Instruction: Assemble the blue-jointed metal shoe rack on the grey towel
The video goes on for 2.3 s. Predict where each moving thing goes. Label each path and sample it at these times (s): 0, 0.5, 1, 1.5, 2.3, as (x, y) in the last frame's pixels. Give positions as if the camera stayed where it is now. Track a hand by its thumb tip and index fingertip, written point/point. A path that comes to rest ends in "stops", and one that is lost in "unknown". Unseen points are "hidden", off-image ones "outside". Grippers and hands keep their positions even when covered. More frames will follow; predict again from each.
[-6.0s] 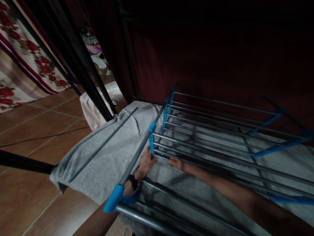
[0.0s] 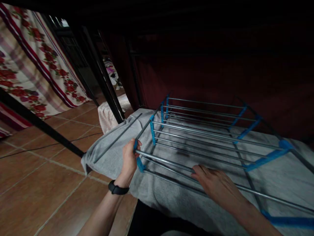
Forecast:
blue-jointed metal shoe rack: (201, 144) (199, 144) (199, 139) (214, 139) (210, 141)
right hand: (193, 176)/(194, 178) (194, 176)/(196, 179) (192, 174)/(197, 172) outside outside

